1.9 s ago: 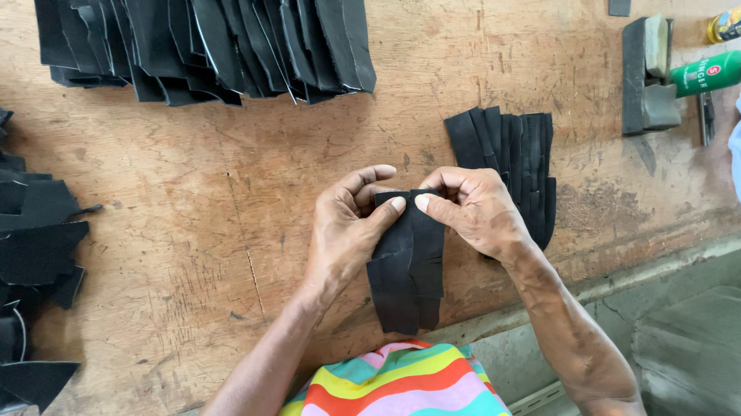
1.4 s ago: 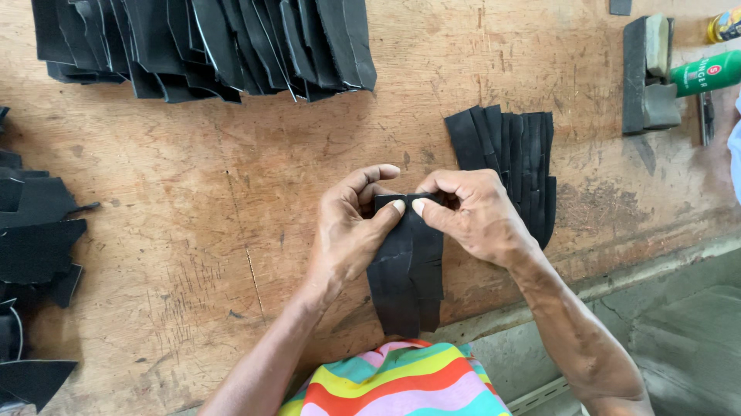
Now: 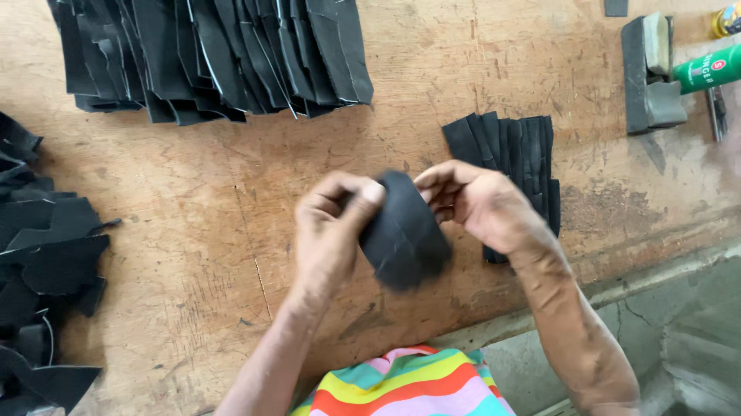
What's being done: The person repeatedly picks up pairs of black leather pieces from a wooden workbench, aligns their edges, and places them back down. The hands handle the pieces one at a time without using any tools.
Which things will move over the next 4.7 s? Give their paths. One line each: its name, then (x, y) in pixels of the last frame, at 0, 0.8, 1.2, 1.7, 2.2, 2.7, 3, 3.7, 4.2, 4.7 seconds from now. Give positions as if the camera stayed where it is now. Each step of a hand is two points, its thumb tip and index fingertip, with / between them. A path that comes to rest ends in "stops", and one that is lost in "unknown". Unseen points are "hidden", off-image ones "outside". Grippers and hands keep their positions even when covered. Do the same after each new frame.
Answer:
joined black leather piece: (404, 235) (438, 234) (418, 221) (413, 230) (415, 227) (418, 223) (424, 224) (418, 231) (418, 228) (407, 222)
left hand: (380, 187)/(376, 187) (383, 210)/(409, 186) (416, 233)/(417, 202) (404, 214)/(407, 202) (409, 212)/(407, 201) (410, 218)/(406, 197) (415, 232)/(416, 210) (407, 214)/(388, 211) (393, 229)/(390, 215) (396, 208)/(388, 187)
right hand: (469, 185)/(423, 186) (467, 209)/(471, 150) (442, 234)/(427, 183) (427, 222)/(425, 208) (428, 214)/(423, 193) (425, 215)/(421, 199) (436, 233)/(438, 225) (424, 204)/(421, 200) (417, 204)/(416, 202) (419, 203)/(410, 189)

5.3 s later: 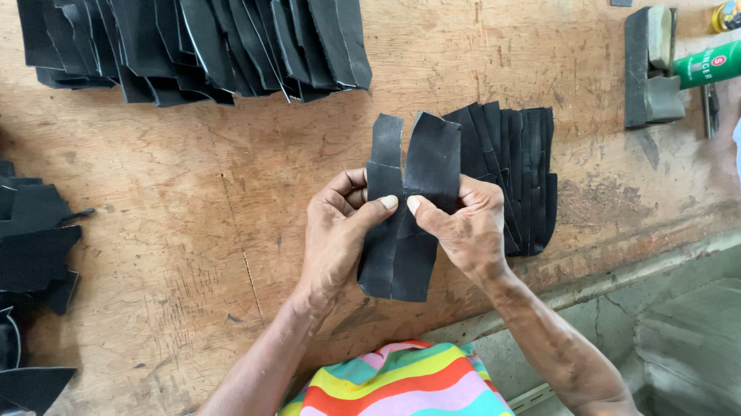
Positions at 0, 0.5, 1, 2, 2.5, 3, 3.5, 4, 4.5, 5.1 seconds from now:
joined black leather piece: (404, 214) (409, 208) (410, 217) (411, 213) (410, 222) (412, 220) (413, 225) (414, 228) (409, 230) (405, 232)
left hand: (391, 201)/(389, 178) (398, 210)/(396, 186) (400, 203)/(393, 182) (403, 205)/(399, 175) (401, 202)/(400, 181) (404, 207)/(403, 185) (403, 208)/(402, 181) stops
right hand: (412, 201)/(412, 195) (432, 196)/(417, 188) (422, 202)/(413, 183) (420, 209)/(416, 190) (423, 207)/(418, 189) (424, 211)/(418, 195) (420, 210)/(415, 196) (424, 208)/(414, 191) (414, 210)/(407, 191) (416, 205)/(407, 187)

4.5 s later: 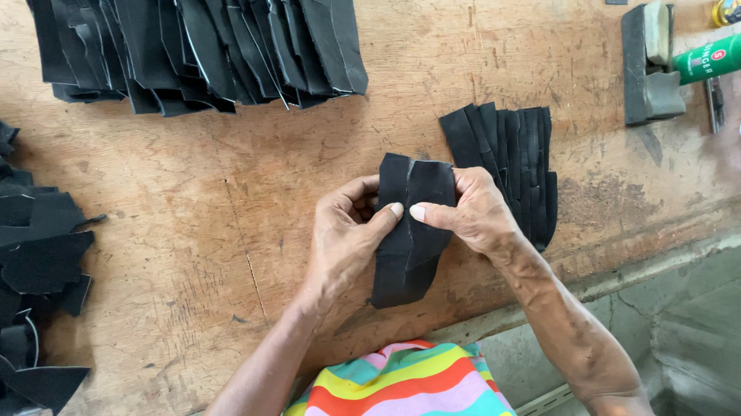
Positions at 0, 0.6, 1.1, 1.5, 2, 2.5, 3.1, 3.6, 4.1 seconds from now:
joined black leather piece: (411, 231) (407, 233) (405, 237) (407, 239) (413, 237) (412, 239) (415, 247) (407, 251) (408, 253)
right hand: (416, 212)/(408, 193) (416, 207)/(408, 189) (412, 208)/(408, 194) (411, 209)/(403, 188) (428, 180)/(416, 188) (430, 183)/(418, 192) (420, 206)/(416, 199) (417, 206)/(414, 206) (416, 208)/(413, 208)

